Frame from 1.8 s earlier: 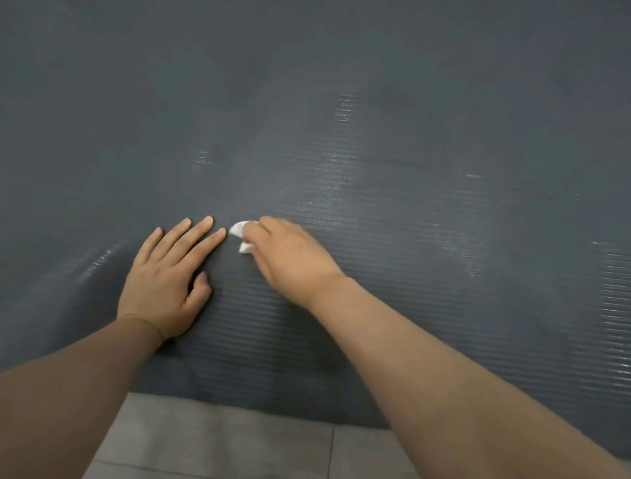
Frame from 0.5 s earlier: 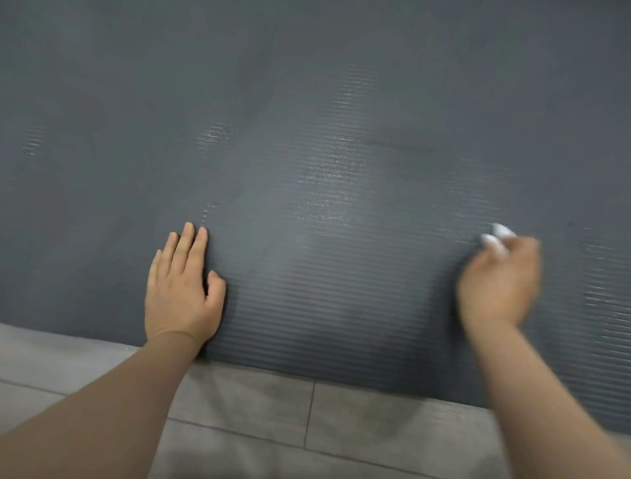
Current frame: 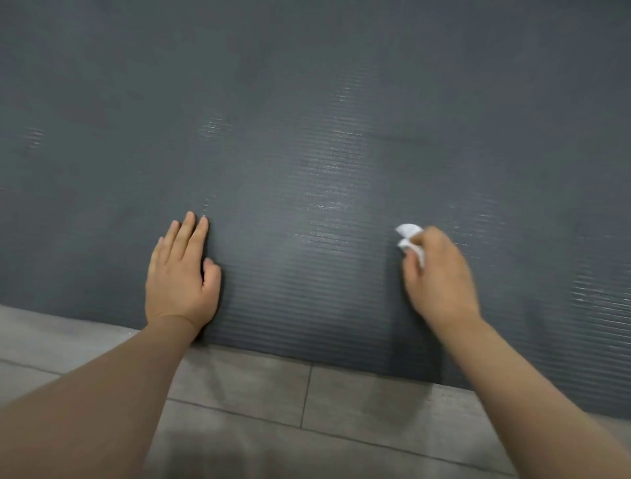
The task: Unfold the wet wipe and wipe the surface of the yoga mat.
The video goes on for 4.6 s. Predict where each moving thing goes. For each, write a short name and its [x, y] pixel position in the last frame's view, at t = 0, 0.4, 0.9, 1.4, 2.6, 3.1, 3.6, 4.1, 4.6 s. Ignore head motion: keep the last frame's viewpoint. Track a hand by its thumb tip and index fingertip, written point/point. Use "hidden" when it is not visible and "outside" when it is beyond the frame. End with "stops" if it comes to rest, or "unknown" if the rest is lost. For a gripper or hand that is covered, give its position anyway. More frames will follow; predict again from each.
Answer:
white wet wipe: [410, 240] [398, 233] [521, 287] [222, 293] [575, 352] [342, 315] [276, 304] [536, 376] [248, 346]
left hand: [206, 259]/[199, 220] [207, 259]/[200, 220] [205, 261]/[200, 222] [202, 261]/[198, 222] [201, 260]/[198, 221] [202, 259]/[199, 220] [203, 255]/[199, 217] [207, 254]/[198, 217] [195, 257]/[182, 222]
right hand: [409, 247]/[406, 239] [393, 243]/[390, 236] [516, 297]/[516, 295] [228, 289]/[220, 277] [569, 355]/[574, 361] [348, 322]/[336, 307] [278, 312]/[278, 302] [527, 387]/[532, 387] [258, 350]/[250, 339]

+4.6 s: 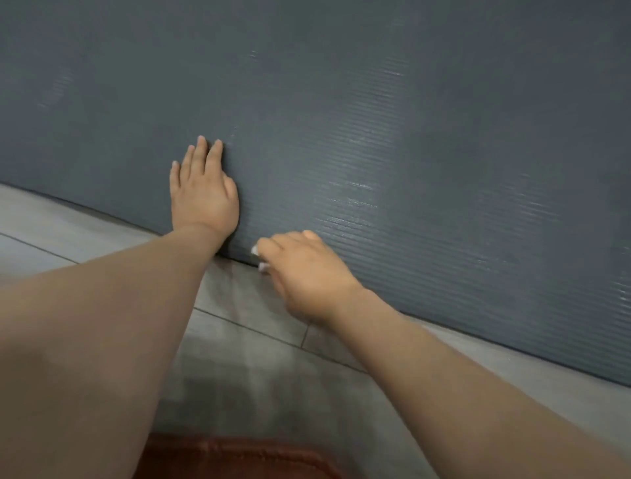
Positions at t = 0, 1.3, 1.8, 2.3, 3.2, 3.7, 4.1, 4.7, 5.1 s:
white wet wipe: [259, 259] [259, 227] [319, 150] [355, 108] [381, 159] [405, 273] [406, 201] [437, 255] [578, 54]
left hand: [220, 174]/[211, 140] [216, 173]/[214, 143] [217, 172]/[215, 143] [217, 171]/[215, 142] [287, 209]/[255, 182] [335, 224]/[256, 175] [337, 238]/[260, 170] [338, 237]/[265, 176] [413, 275]/[351, 193]
right hand: [269, 262]/[263, 254] [278, 232]/[272, 239] [332, 159]/[317, 163] [368, 115]/[356, 118] [398, 161]/[384, 160] [435, 269]/[415, 277] [421, 202]/[406, 200] [464, 263]/[449, 267] [592, 51]/[602, 48]

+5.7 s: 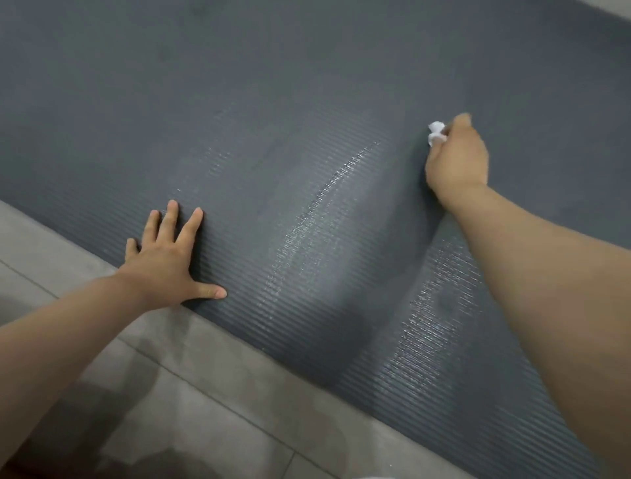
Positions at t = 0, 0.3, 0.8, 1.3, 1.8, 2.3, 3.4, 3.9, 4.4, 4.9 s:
white wet wipe: [437, 133] [315, 386] [358, 367] [393, 280] [378, 271] [428, 158] [473, 150] [370, 73] [413, 92] [236, 29]
left hand: [229, 292]/[196, 206] [256, 305]/[253, 221] [269, 316]/[256, 228] [255, 304]/[251, 239] [223, 210]/[217, 167] [241, 114]/[235, 81] [226, 118]/[239, 89] [186, 57]/[191, 31] stops
right hand: [439, 138]/[444, 137] [347, 391]/[338, 397] [378, 377]/[366, 378] [396, 288]/[390, 278] [379, 278]/[385, 284] [428, 167]/[433, 161] [468, 146]/[475, 156] [367, 79]/[373, 76] [411, 91]/[416, 97] [239, 33]/[238, 33]

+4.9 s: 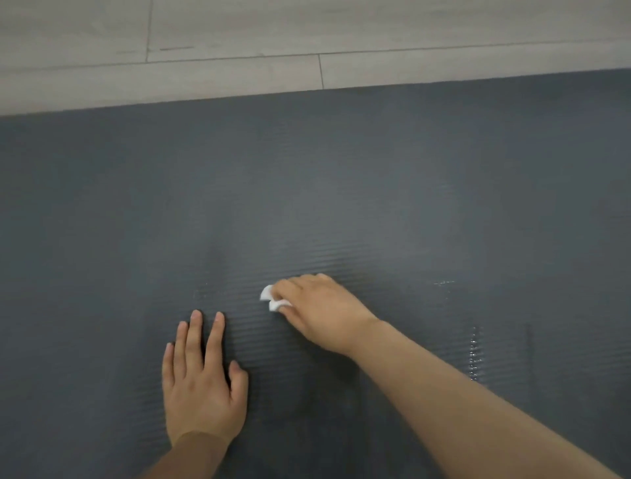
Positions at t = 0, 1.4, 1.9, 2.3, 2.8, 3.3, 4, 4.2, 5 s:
white wet wipe: [272, 298] [314, 212] [179, 260] [428, 167] [471, 147] [231, 154] [197, 130] [417, 97] [382, 73]
left hand: [229, 361]/[212, 317] [232, 363]/[217, 317] [233, 365]/[218, 318] [232, 364]/[217, 319] [235, 363]/[218, 318] [234, 364]/[217, 317] [236, 365]/[218, 317] [236, 366]/[217, 317] [241, 370]/[221, 317]
right hand: [282, 303]/[273, 297] [321, 222]/[312, 206] [199, 261]/[184, 253] [432, 171]/[442, 170] [474, 149]/[488, 152] [234, 158]/[235, 150] [202, 131]/[206, 127] [424, 105]/[432, 103] [392, 81]/[399, 75]

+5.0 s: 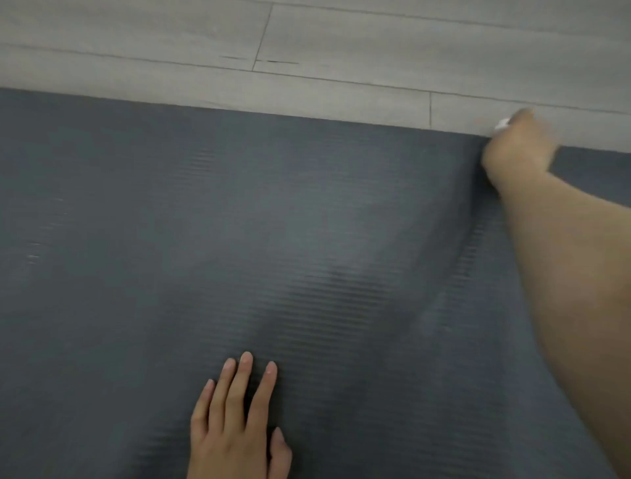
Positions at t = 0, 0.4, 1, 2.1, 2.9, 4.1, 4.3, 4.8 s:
white wet wipe: [502, 124] [390, 124] [286, 284] [323, 367] [388, 159] [452, 144] [445, 144] [483, 133]
right hand: [514, 136]/[521, 130] [389, 109]/[399, 110] [288, 276]/[305, 281] [345, 373]/[325, 383] [402, 166]/[387, 165] [457, 147]/[465, 147] [457, 156]/[456, 151] [486, 131]/[492, 136]

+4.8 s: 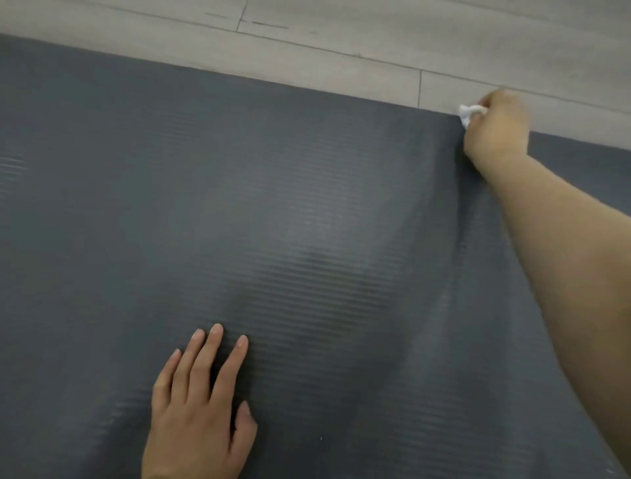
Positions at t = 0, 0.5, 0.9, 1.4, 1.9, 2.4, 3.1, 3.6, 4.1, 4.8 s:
white wet wipe: [470, 115] [477, 252] [490, 163] [534, 120] [535, 321] [376, 379] [370, 379] [368, 378] [243, 457] hidden
left hand: [241, 405]/[238, 339] [239, 403]/[234, 335] [242, 400]/[237, 335] [244, 397]/[234, 336] [243, 396]/[233, 336] [236, 395]/[236, 331] [229, 390]/[236, 327] [229, 389]/[238, 324] [226, 399]/[240, 328] outside
right hand: [473, 112]/[479, 119] [479, 249]/[473, 247] [496, 171]/[494, 170] [540, 126]/[549, 123] [539, 320]/[533, 322] [377, 403]/[376, 384] [376, 403]/[371, 384] [375, 403]/[370, 382] outside outside/[257, 464]

